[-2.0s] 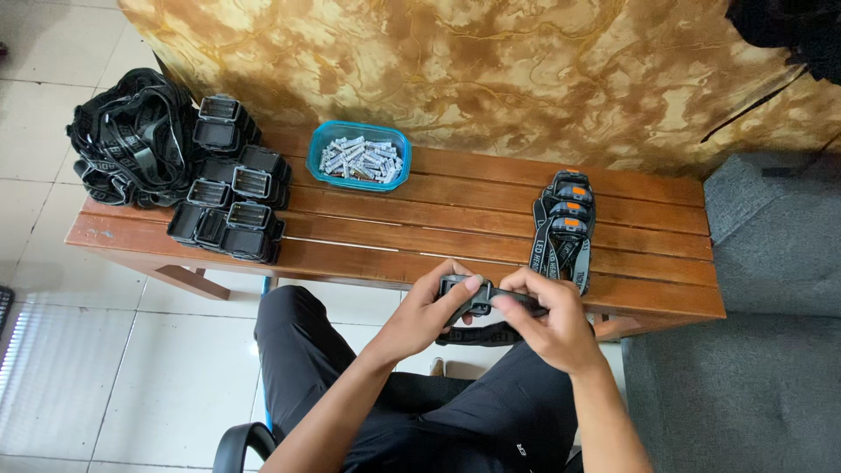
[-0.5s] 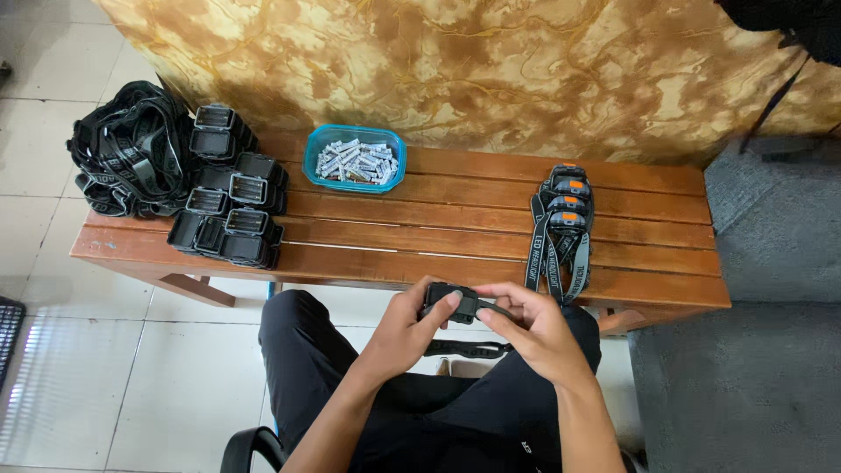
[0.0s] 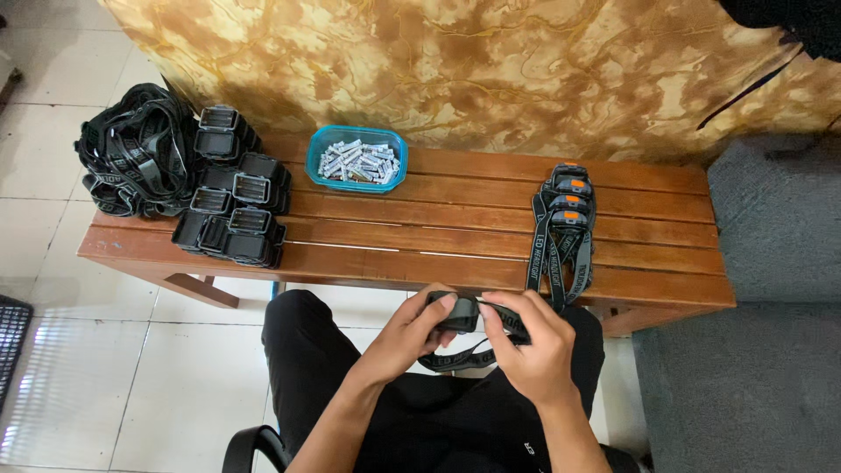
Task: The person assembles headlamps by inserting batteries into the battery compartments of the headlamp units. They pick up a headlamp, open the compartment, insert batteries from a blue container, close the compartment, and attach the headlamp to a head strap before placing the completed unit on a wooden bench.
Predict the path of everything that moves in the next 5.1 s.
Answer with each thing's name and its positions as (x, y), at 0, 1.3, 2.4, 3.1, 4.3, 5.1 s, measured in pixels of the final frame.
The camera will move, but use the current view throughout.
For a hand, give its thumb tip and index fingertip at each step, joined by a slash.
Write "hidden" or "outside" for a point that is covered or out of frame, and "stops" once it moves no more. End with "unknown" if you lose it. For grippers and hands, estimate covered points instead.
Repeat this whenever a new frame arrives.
headlamp with orange button and head strap: (453, 313) (476, 318) (470, 336) (522, 302) (501, 331) (474, 274)
left hand: (450, 297)/(457, 312) (445, 321)/(446, 315) (442, 316)/(436, 310) (416, 328)/(409, 314) (389, 298)/(383, 305) (448, 305)/(437, 264)
right hand: (486, 306)/(486, 298) (463, 323)/(453, 296) (462, 325)/(447, 323) (500, 302)/(504, 283) (478, 331)/(477, 293) (452, 291)/(456, 253)

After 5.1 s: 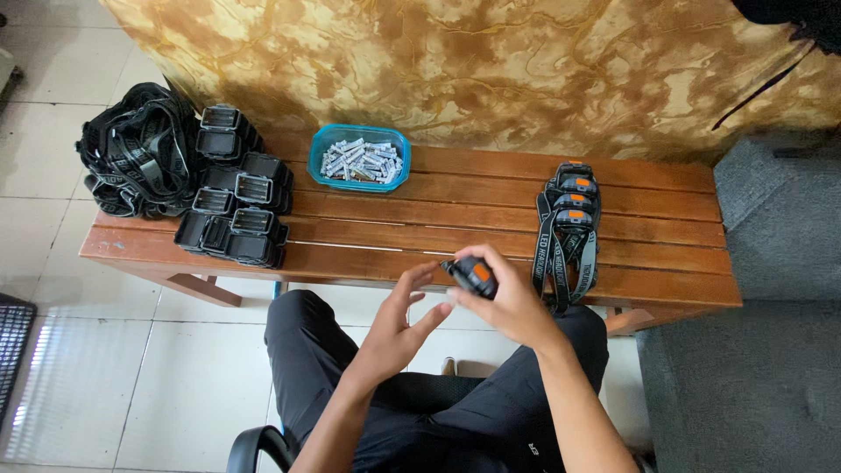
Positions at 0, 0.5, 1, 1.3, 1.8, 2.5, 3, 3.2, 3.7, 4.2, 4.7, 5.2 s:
headlamp with orange button and head strap: (474, 276) (582, 227) (570, 238) stops
black headlamp unit with hinged battery cover: (248, 233) (248, 233) (248, 233) (248, 233) (248, 233) (248, 233) (252, 239) (250, 240) (301, 239) (438, 237) stops
right hand: (453, 292)/(456, 254) (570, 246)/(583, 220) (567, 257)/(581, 223) (494, 251)/(497, 232) (440, 250)/(448, 234) (442, 248)/(447, 233) (443, 247)/(447, 232) (443, 247)/(448, 232) (442, 247)/(447, 232) (450, 240)/(453, 244) (445, 246)/(450, 232) (454, 229)/(458, 218)

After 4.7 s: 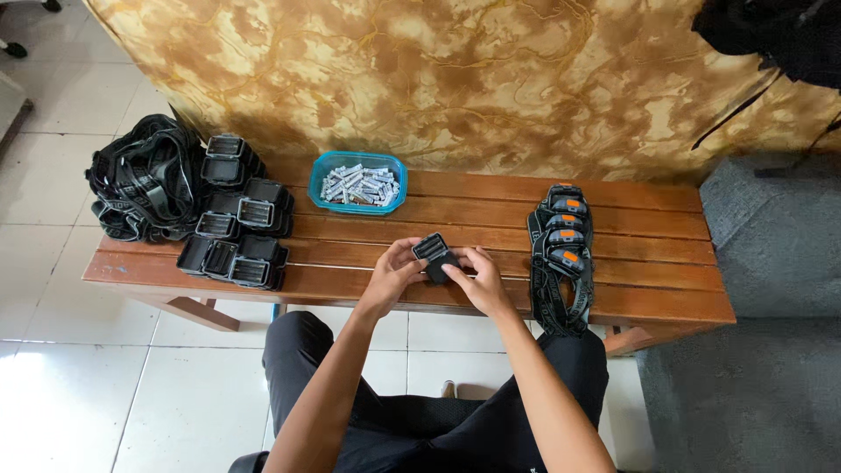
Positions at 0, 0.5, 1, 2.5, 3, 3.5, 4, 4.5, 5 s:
white AAA battery: hidden hidden hidden hidden hidden hidden (472, 236) (474, 246) (493, 251)
left hand: (430, 262)/(424, 240) (429, 252)/(433, 258) (428, 253)/(424, 248) (451, 280)/(415, 239) (450, 283)/(418, 241) (449, 280)/(417, 241) (445, 279)/(422, 254) (444, 278)/(418, 245) (421, 254)/(424, 239)
right hand: (442, 267)/(446, 253) (450, 249)/(454, 239) (448, 253)/(453, 236) (419, 202)/(418, 199) (378, 191)/(383, 188) (377, 188)/(383, 189) (478, 240)/(467, 228) (481, 253)/(477, 244) (499, 248)/(491, 243)

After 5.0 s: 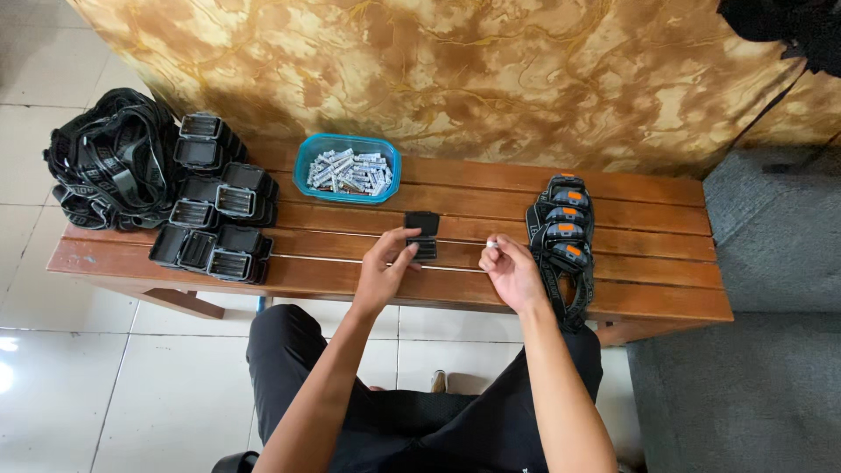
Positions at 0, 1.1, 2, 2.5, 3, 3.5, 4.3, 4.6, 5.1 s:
white AAA battery: (491, 244) (438, 246) (426, 248) (427, 251) (428, 244) (428, 247) (427, 252) (433, 257) hidden
white AAA battery: hidden hidden hidden hidden hidden hidden (464, 245) (456, 248) (429, 250)
left hand: (416, 248)/(420, 231) (418, 243)/(415, 231) (415, 239)/(410, 228) (416, 236)/(415, 231) (409, 236)/(408, 234) (409, 238)/(409, 231) (418, 235)/(418, 230) (431, 245)/(423, 241) (431, 245)/(429, 246)
right hand: (498, 241)/(490, 235) (443, 241)/(448, 234) (434, 254)/(434, 244) (435, 246)/(431, 242) (426, 206)/(430, 201) (353, 184)/(345, 177) (469, 240)/(472, 232) (461, 248)/(468, 240) (435, 257)/(430, 249)

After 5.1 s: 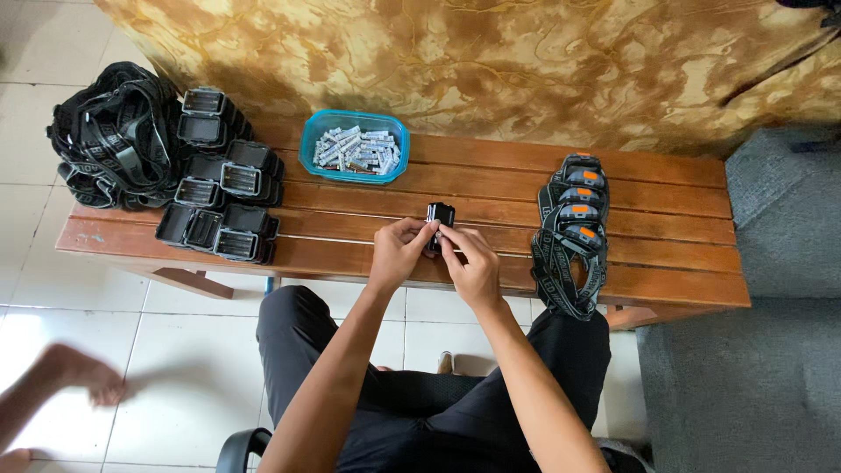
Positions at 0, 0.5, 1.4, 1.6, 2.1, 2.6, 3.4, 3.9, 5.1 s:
black headlamp unit with hinged battery cover: (439, 226) (440, 225) (440, 224) (441, 222) (437, 223) (421, 221) (407, 220) (412, 209) (418, 230)
white AAA battery: hidden hidden (439, 236) (440, 235) (438, 236) (428, 232) (410, 229) (422, 219) (431, 236)
white AAA battery: (436, 230) (439, 235) (440, 230) (441, 230) (438, 231) (427, 226) (410, 224) (418, 215) (425, 234)
white AAA battery: hidden hidden hidden hidden hidden hidden hidden (476, 225) (438, 237)
left hand: (439, 225)/(437, 226) (437, 225)/(436, 228) (432, 228)/(433, 220) (433, 230)/(432, 223) (435, 236)/(428, 229) (425, 229)/(415, 218) (401, 209)/(410, 205) (413, 202)/(418, 195) (431, 228)/(417, 239)
right hand: (442, 237)/(437, 229) (446, 237)/(441, 235) (447, 233)/(443, 235) (449, 232)/(444, 236) (436, 244)/(442, 237) (416, 171)/(417, 169) (378, 162)/(386, 155) (479, 221)/(485, 211) (437, 252)/(445, 236)

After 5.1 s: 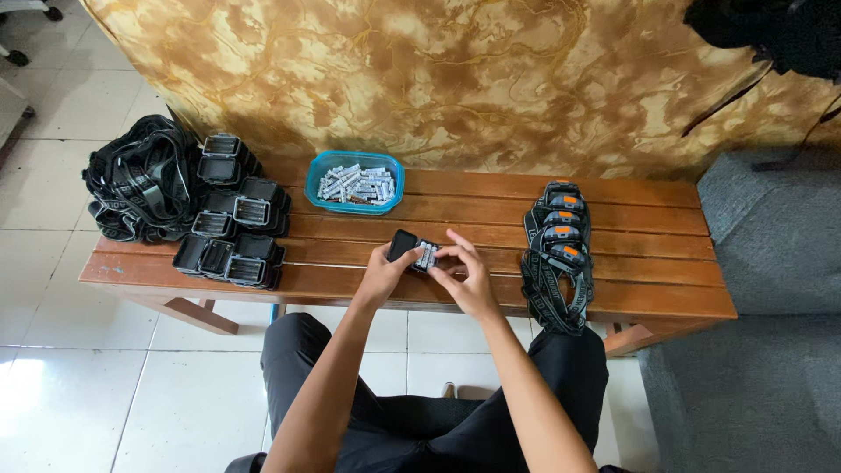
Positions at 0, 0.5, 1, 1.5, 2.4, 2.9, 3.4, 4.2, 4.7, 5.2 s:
black headlamp unit with hinged battery cover: (413, 251) (418, 255) (421, 256) (427, 262) (436, 253) (440, 257) (437, 260) (442, 257) (455, 244) (454, 244)
white AAA battery: (424, 256) (430, 260) (433, 259) (439, 260) (447, 256) (445, 259) hidden hidden hidden hidden
white AAA battery: (419, 255) (425, 258) (428, 258) (432, 260) (442, 255) (440, 256) hidden hidden hidden hidden
white AAA battery: (431, 256) (435, 262) (440, 259) (445, 261) (454, 258) (450, 260) hidden hidden hidden hidden
left hand: (425, 249)/(412, 260) (432, 256)/(423, 258) (432, 256)/(426, 253) (433, 260)/(425, 260) (418, 241)/(428, 246) (443, 270)/(425, 243) (447, 275)/(425, 255) (438, 267)/(437, 241) (434, 261)/(427, 235) (414, 265)/(412, 254)
right hand: (431, 270)/(437, 255) (431, 274)/(437, 245) (433, 264)/(435, 248) (428, 274)/(434, 251) (451, 253)/(448, 241) (448, 258)/(445, 240) (449, 260)/(444, 248) (438, 268)/(441, 242) (454, 256)/(459, 234) (455, 257)/(460, 237)

